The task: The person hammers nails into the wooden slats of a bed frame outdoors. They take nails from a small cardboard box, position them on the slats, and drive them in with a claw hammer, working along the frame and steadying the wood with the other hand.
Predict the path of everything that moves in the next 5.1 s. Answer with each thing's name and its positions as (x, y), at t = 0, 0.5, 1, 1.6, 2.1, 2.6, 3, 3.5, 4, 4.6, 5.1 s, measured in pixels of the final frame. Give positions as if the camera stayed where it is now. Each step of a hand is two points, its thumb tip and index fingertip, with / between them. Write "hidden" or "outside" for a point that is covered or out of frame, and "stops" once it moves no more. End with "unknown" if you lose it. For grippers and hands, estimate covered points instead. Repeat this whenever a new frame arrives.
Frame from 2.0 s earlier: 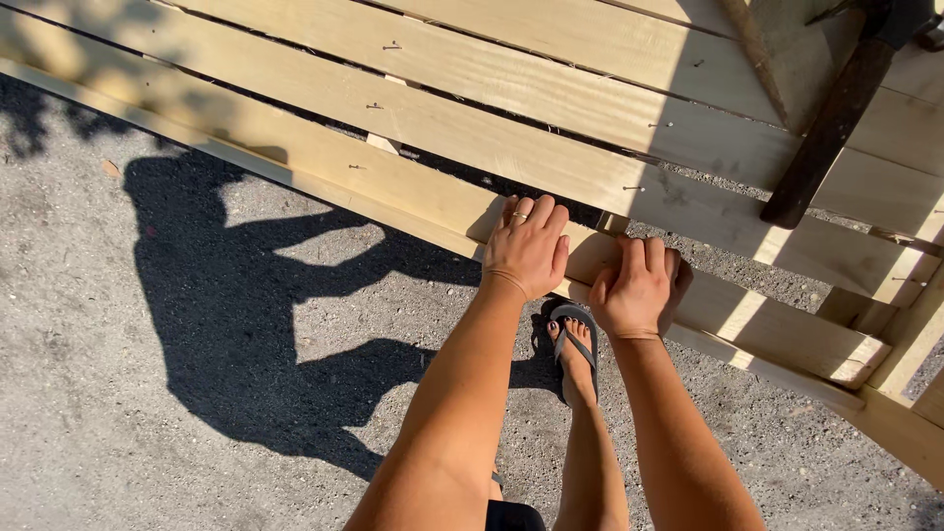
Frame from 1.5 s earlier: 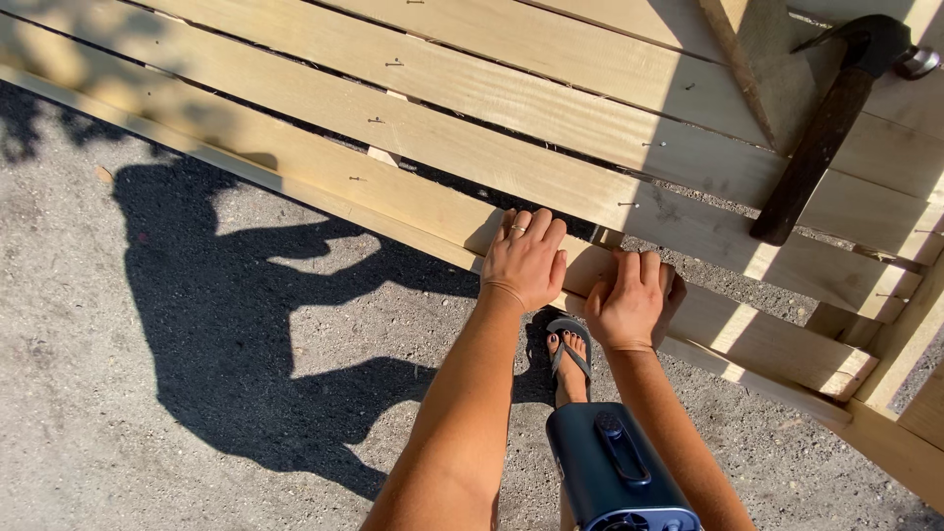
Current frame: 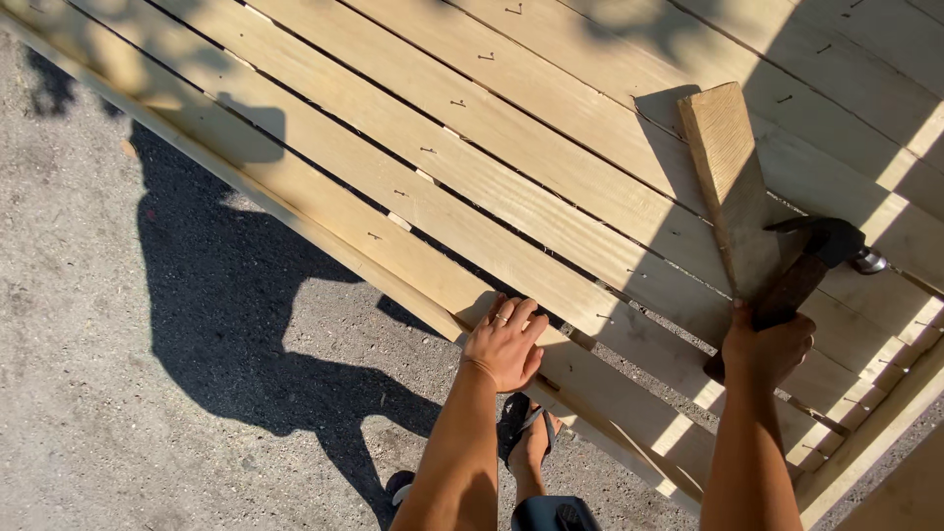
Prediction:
claw hammer with wooden handle: (797, 283) (575, 219) (506, 176) (506, 176) (506, 176) (506, 176) (506, 176) (506, 176) (506, 176) (531, 150) (396, 230)
wooden wedge block: (733, 184) (733, 184) (733, 184) (733, 184) (733, 184) (733, 184) (742, 171) (482, 210) (457, 235) (432, 202) (429, 196)
left hand: (536, 349)/(539, 320) (547, 345)/(559, 309) (485, 299)/(492, 264) (496, 305)/(502, 284) (491, 309)/(499, 285) (483, 302)/(484, 282) (470, 293)/(479, 270) (450, 291)/(437, 276) (488, 234)/(449, 212) (455, 219)/(416, 192) (447, 218)/(412, 188)
right hand: (742, 301)/(795, 315) (570, 263)/(606, 250) (491, 273)/(501, 252) (519, 298)/(522, 296) (515, 306)/(520, 298) (584, 311)/(581, 276) (713, 203)/(778, 169) (477, 242)/(457, 204) (549, 215)/(532, 157) (564, 188)/(575, 181) (482, 242)/(489, 259)

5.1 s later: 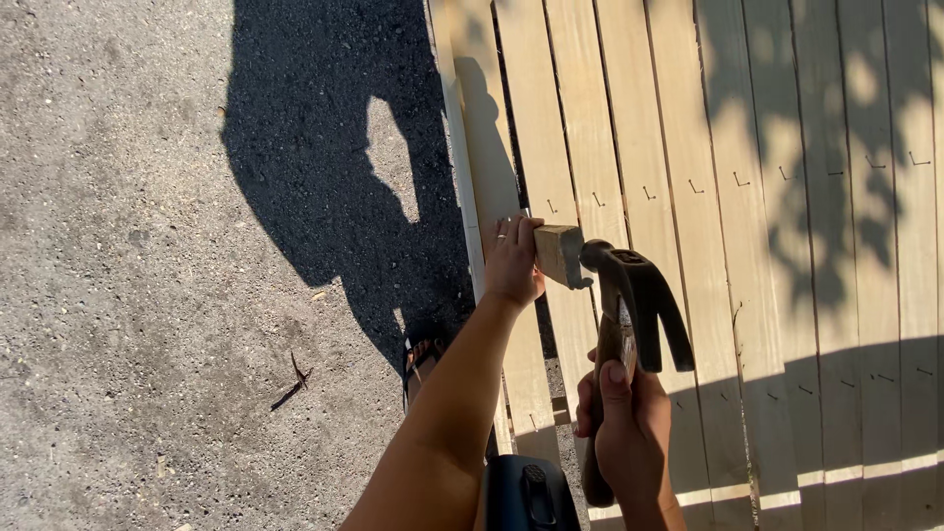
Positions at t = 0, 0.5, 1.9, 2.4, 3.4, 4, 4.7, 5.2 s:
claw hammer with wooden handle: (619, 342) (656, 370) (571, 336) (610, 375) (592, 344) (518, 270) (525, 279) (526, 272)
wooden wedge block: (559, 254) (558, 257) (551, 257) (550, 263) (541, 279) stops
left hand: (534, 262)/(538, 222) (536, 262)/(538, 225) (545, 269)/(544, 232) (541, 267)/(540, 225) (486, 293)/(475, 268) (470, 254)/(480, 239) (467, 241)/(489, 248) (470, 244)/(493, 255)
right hand: (615, 363)/(588, 363) (642, 390)/(603, 377) (564, 359)/(549, 377) (585, 392)/(564, 372) (564, 353)/(562, 357) (508, 279)/(531, 268) (513, 287)/(538, 278) (511, 276)/(527, 277)

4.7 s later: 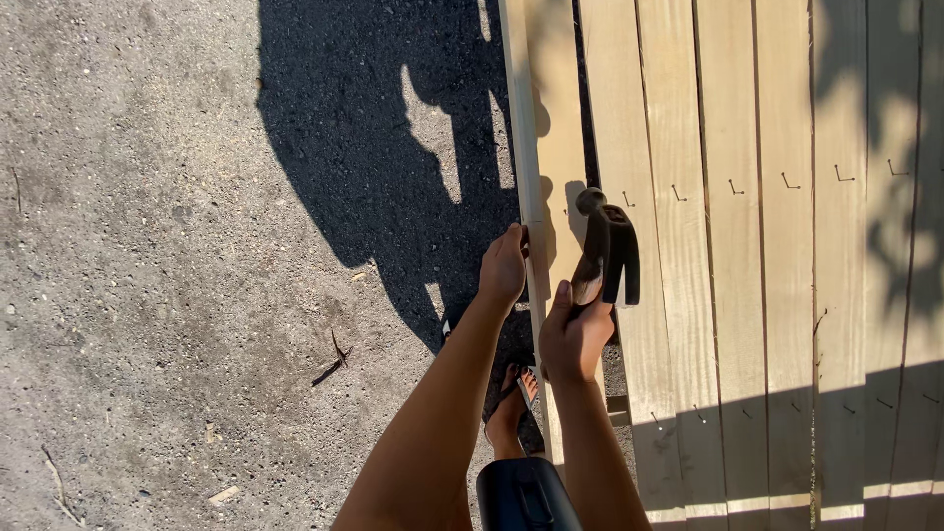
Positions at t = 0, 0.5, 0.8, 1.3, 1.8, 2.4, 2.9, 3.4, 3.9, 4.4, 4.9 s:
claw hammer with wooden handle: (593, 280) (588, 267) (589, 294) (727, 476) (656, 479) (679, 488) outside outside outside (716, 489) (707, 519)
wooden wedge block: (628, 292) (628, 292) (628, 292) (642, 317) (636, 330) (691, 491) outside outside outside (673, 474) (641, 372)
left hand: (515, 227)/(537, 234) (518, 230)/(540, 241) (518, 260)/(514, 238) (606, 301)/(607, 254) (582, 305)/(582, 263) (630, 452)/(631, 394) (650, 522)/(643, 461) (639, 524)/(646, 478) (649, 520)/(658, 463) (673, 419)/(654, 365) (609, 308)/(574, 292)
right hand: (570, 282)/(596, 273) (564, 268)/(579, 269) (572, 304)/(567, 316) (707, 466)/(686, 465) (632, 471)/(614, 473) (657, 477)/(639, 481) outside outside outside (688, 494)/(725, 494) (508, 506)/(592, 509)

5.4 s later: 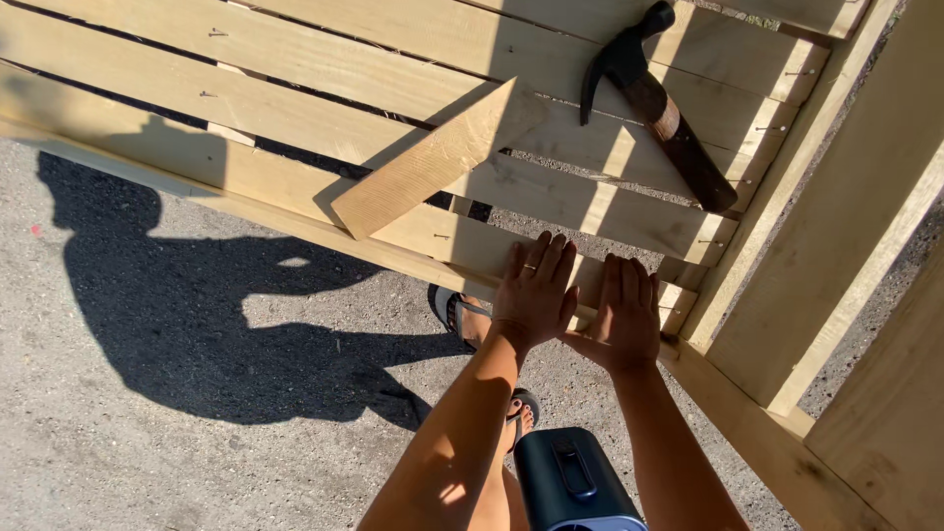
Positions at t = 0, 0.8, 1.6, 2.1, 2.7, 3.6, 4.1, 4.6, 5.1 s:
left hand: (573, 288)/(568, 244) (569, 299)/(586, 249) (562, 296)/(571, 261) (561, 286)/(568, 257) (550, 330)/(577, 250) (551, 295)/(577, 257) (556, 301)/(580, 262) (561, 303)/(581, 265) (567, 315)/(582, 260)
right hand: (558, 327)/(615, 256) (553, 328)/(591, 286) (550, 310)/(551, 308) (597, 304)/(610, 293) (569, 324)/(619, 263) (573, 316)/(612, 274) (573, 323)/(614, 275) stops

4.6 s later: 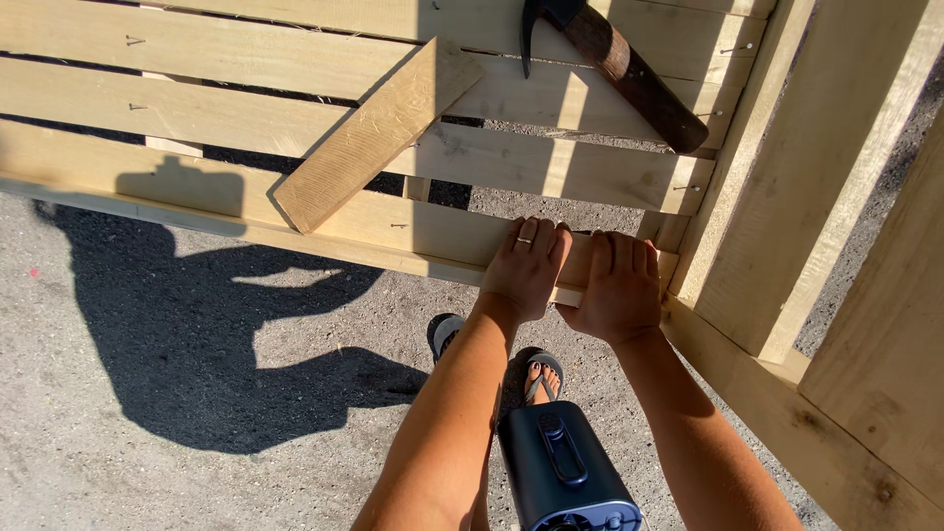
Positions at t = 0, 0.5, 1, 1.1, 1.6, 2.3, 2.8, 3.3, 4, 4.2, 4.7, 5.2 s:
claw hammer with wooden handle: (614, 56) (614, 56) (614, 56) (614, 56) (614, 56) (614, 56) (598, 48) (587, 35) (587, 35) (587, 35) (621, 37) (619, 35)
wooden wedge block: (375, 136) (375, 136) (375, 136) (375, 136) (375, 136) (375, 136) (375, 136) (365, 124) (517, 189) (516, 213) (540, 157) (528, 154)
left hand: (545, 271)/(559, 228) (553, 283)/(559, 222) (542, 295)/(561, 227) (549, 303)/(563, 219) (550, 268)/(549, 217) (543, 261)/(547, 228) (542, 260)/(550, 224) (555, 249)/(558, 210) (514, 267)/(504, 239) (540, 258)/(527, 208) (579, 176)/(531, 147) (557, 176)/(513, 149)
right hand: (561, 295)/(597, 233) (555, 295)/(596, 233) (551, 299)/(592, 228) (555, 301)/(592, 225) (562, 249)/(583, 228) (574, 246)/(581, 241) (583, 94)/(625, 51) (457, 111)/(422, 34) (568, 259)/(600, 239) (549, 275)/(604, 262) (625, 55)/(689, 7) (625, 82)/(634, 94)

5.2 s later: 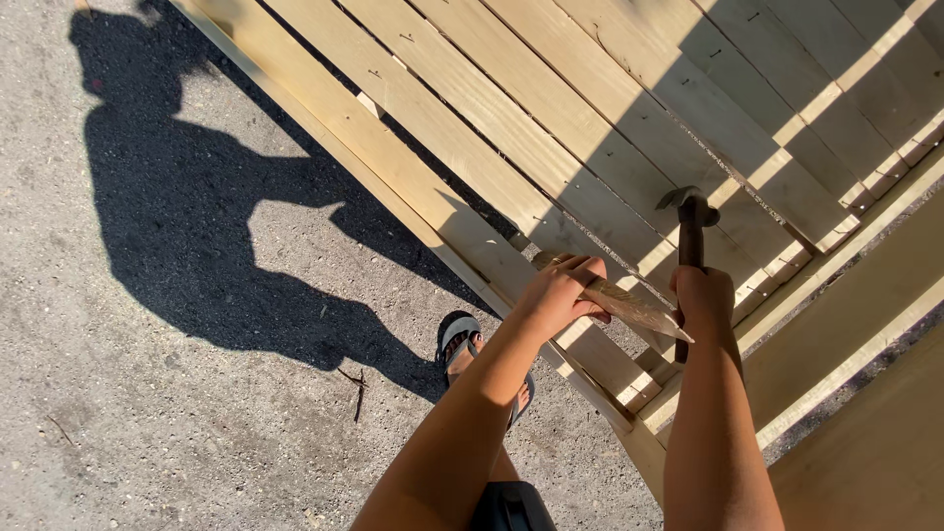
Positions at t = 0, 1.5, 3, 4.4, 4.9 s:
claw hammer with wooden handle: (690, 254) (728, 331) (804, 464) (791, 445) (781, 462)
wooden wedge block: (608, 295) (592, 281) (644, 302) (641, 325) (640, 318)
left hand: (611, 316)/(594, 282) (597, 305)/(599, 284) (633, 301)/(634, 280) (594, 294)/(627, 284) (620, 286)/(638, 288)
right hand: (675, 279)/(675, 289) (699, 356)/(721, 347) (771, 492)/(717, 451) (788, 469)/(728, 443) (784, 497)/(723, 457)

